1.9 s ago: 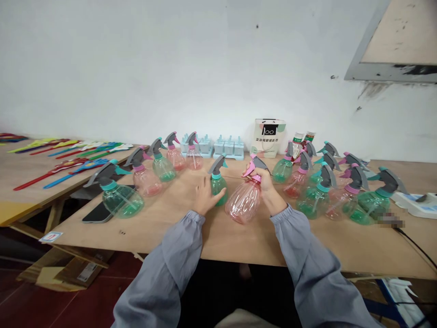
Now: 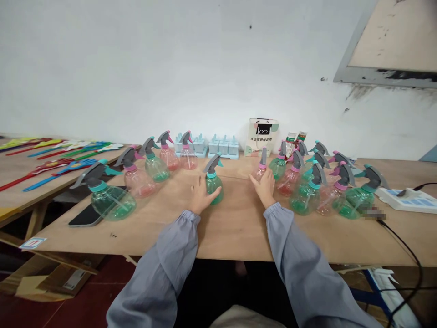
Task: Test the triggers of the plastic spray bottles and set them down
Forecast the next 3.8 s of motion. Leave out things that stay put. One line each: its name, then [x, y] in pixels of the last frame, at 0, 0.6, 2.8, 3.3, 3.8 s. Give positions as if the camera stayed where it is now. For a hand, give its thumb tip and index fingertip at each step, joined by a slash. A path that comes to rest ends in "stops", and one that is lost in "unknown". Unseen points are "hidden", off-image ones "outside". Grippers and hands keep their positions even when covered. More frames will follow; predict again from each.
pink spray bottle: [261, 170] [264, 163] [261, 159] stops
green spray bottle: [214, 184] [214, 184] [241, 199] stops
pink spray bottle: [188, 154] [188, 154] hidden [204, 187] hidden
right hand: [250, 174]/[264, 167] [254, 168]/[269, 162] [251, 177]/[251, 171] [250, 177]/[247, 171] [249, 176]/[247, 170]

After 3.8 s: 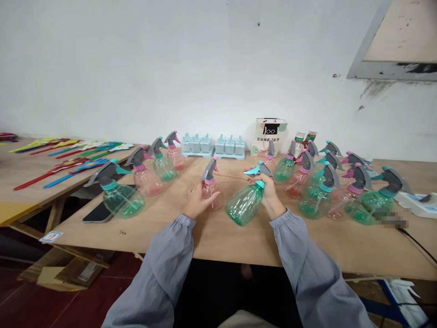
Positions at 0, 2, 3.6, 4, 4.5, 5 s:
green spray bottle: [246, 200] [277, 181] stops
green spray bottle: [122, 195] [122, 195] [188, 188] [215, 184] stops
right hand: [255, 177]/[253, 171] [280, 173]/[295, 167] [245, 179]/[240, 173] [248, 181]/[246, 176] [248, 184]/[246, 179] unknown

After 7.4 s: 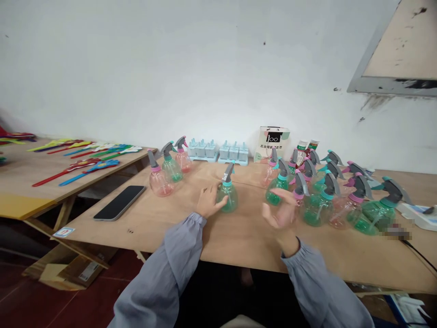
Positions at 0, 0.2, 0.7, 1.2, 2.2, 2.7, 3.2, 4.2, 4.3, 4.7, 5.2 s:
green spray bottle: [227, 193] [232, 198] [240, 202] [235, 205] [230, 207] [228, 207] [227, 209] [248, 175] [249, 172] [250, 168] [247, 166]
pink spray bottle: [160, 179] [160, 179] [158, 177] [176, 181] [209, 189] [210, 188] [210, 189] [209, 190] [210, 189] [210, 190] [219, 193]
left hand: [226, 196]/[223, 184] [235, 204]/[228, 195] [170, 172]/[151, 167] unknown
right hand: [261, 200]/[273, 187] [227, 189]/[245, 171] [236, 183]/[235, 175] [238, 181]/[235, 177] [243, 185]/[239, 177] [242, 185]/[240, 177] [242, 186]/[238, 183] [239, 177]/[254, 170] [241, 175]/[256, 168] [241, 170]/[258, 165] [220, 189]/[232, 168]

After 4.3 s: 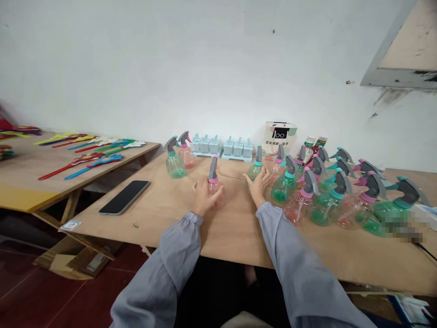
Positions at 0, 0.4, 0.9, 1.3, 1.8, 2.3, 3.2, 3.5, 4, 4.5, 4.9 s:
pink spray bottle: [214, 186] [215, 187] [224, 190] [242, 197] [249, 198] [245, 207] [244, 207] [244, 209] [243, 204] [261, 192] [261, 186]
green spray bottle: [175, 161] [175, 161] [175, 161] [175, 161] [176, 162] [209, 188] stops
left hand: [220, 187]/[213, 184] [221, 187]/[214, 183] [221, 189]/[225, 183] [228, 194]/[226, 180] [186, 153]/[176, 146] [215, 180]/[210, 175] stops
right hand: [245, 171]/[262, 165] [245, 167]/[263, 162] [226, 186]/[238, 165] [239, 182]/[238, 168] [243, 181]/[240, 170] [247, 183]/[243, 177] [251, 184]/[250, 182] [251, 185]/[250, 182] [253, 182]/[253, 178] [261, 173]/[262, 173] [256, 173]/[260, 174]

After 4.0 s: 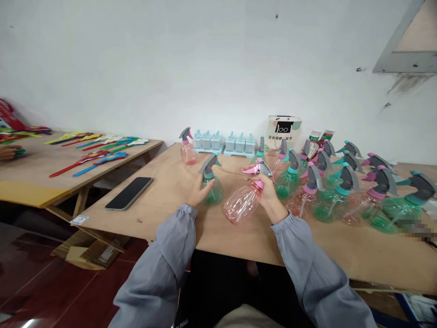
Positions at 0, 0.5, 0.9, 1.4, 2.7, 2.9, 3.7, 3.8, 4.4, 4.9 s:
pink spray bottle: [243, 200] [262, 188] [262, 181] [263, 175] [262, 166] stops
green spray bottle: [212, 185] [212, 185] [212, 185] [213, 185] [237, 198] [236, 197] [240, 214] stops
pink spray bottle: [188, 149] [188, 149] [188, 149] [188, 149] [188, 150] [191, 155] [208, 184] stops
left hand: [214, 179]/[210, 169] [214, 179]/[211, 169] [214, 179]/[212, 170] [214, 180]/[212, 170] [191, 148]/[175, 143] unknown
right hand: [254, 178]/[254, 174] [263, 168]/[264, 169] [258, 169]/[262, 170] [256, 166]/[267, 163] [233, 181]/[233, 170] [232, 184]/[230, 173] [247, 181]/[240, 176] [250, 181]/[246, 178] stops

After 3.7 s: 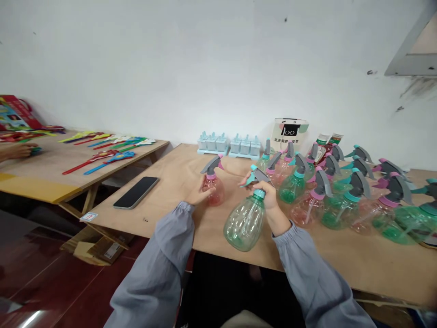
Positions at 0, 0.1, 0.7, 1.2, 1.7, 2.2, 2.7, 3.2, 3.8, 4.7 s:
green spray bottle: [246, 219] [246, 217] [246, 214] [246, 217] [246, 218] [268, 204] stops
left hand: [216, 187]/[214, 176] [217, 188]/[215, 176] [218, 188]/[216, 176] [219, 189]/[217, 175] [219, 189]/[217, 176] [219, 189]/[218, 175] [223, 177]/[218, 159] [212, 171]/[215, 161] [210, 173]/[212, 168] [209, 173]/[210, 172]
right hand: [253, 184]/[246, 179] [255, 184]/[252, 181] [256, 186]/[251, 179] [254, 186]/[251, 181] [255, 186]/[252, 183] [268, 186]/[264, 175] [261, 187]/[266, 177] stops

